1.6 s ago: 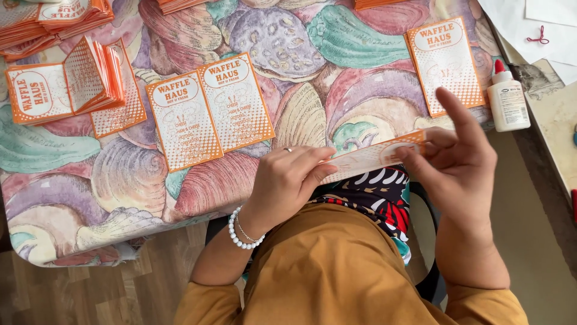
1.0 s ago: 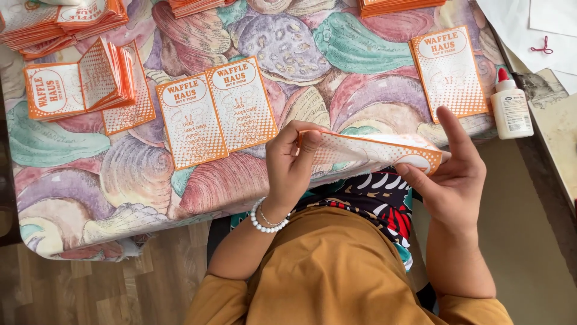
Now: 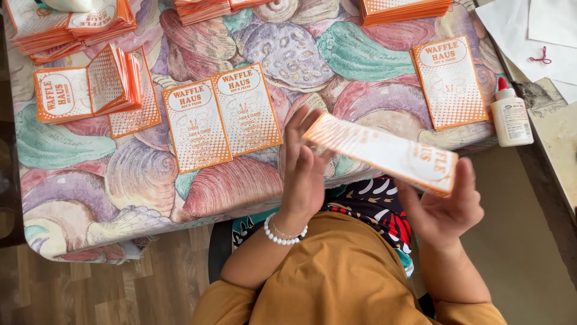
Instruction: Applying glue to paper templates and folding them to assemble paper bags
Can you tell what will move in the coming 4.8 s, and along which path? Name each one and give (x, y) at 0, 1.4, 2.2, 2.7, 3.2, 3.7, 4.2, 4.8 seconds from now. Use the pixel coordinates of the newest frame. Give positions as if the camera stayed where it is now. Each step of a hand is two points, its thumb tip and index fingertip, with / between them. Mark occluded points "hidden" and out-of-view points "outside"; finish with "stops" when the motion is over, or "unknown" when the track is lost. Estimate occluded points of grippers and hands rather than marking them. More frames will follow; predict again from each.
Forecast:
orange and white Waffle Haus paper bag: (380, 153) (349, 167) (368, 199) (351, 162) (344, 153) (388, 147) (386, 153) (382, 136)
left hand: (305, 149)/(305, 108) (285, 106)/(332, 109) (320, 132)/(371, 138) (296, 115)/(333, 102) (301, 129)/(318, 108) (322, 130)/(326, 125) (329, 127)/(330, 124) (325, 110)/(329, 113)
right hand: (406, 182)/(467, 164) (475, 245)/(512, 239) (463, 259)/(455, 220) (397, 227)/(424, 205) (391, 193)/(391, 183) (426, 155)/(437, 135) (424, 159)/(435, 134) (451, 136)/(445, 105)

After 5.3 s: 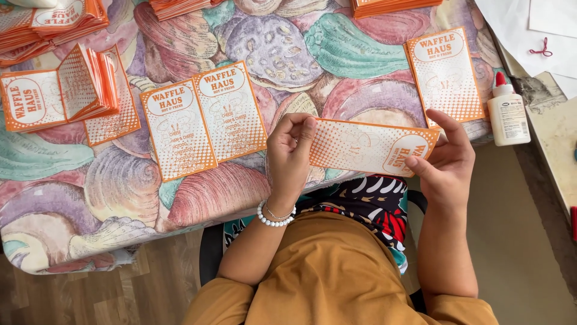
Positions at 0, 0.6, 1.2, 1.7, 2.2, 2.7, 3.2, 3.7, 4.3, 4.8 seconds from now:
orange and white Waffle Haus paper bag: (371, 148) (366, 149) (387, 102) (446, 68) stops
folded Waffle Haus paper template: (230, 111) (230, 111) (230, 111) (230, 111) (244, 107) (315, 110) (321, 107) (321, 105) (314, 97) (327, 92)
white glue bottle with red cap: (508, 115) (508, 115) (508, 115) (508, 115) (508, 115) (508, 115) (508, 115) (508, 115) (517, 110) (529, 152)
left hand: (312, 121)/(315, 123) (313, 125)/(313, 121) (319, 137)/(320, 135) (264, 155)/(248, 127) (268, 147)/(269, 142) (338, 144)/(343, 122) (312, 178)/(297, 154) (300, 145)/(316, 136) (308, 145)/(322, 122) (307, 139)/(317, 119)
right hand: (407, 160)/(432, 112) (403, 150)/(430, 115) (387, 139)/(387, 140) (488, 77)/(497, 37) (423, 113)/(441, 77) (357, 159)/(366, 136) (339, 171)/(341, 145) (381, 158)/(385, 134) (521, 134)/(539, 108) (456, 122)/(513, 93)

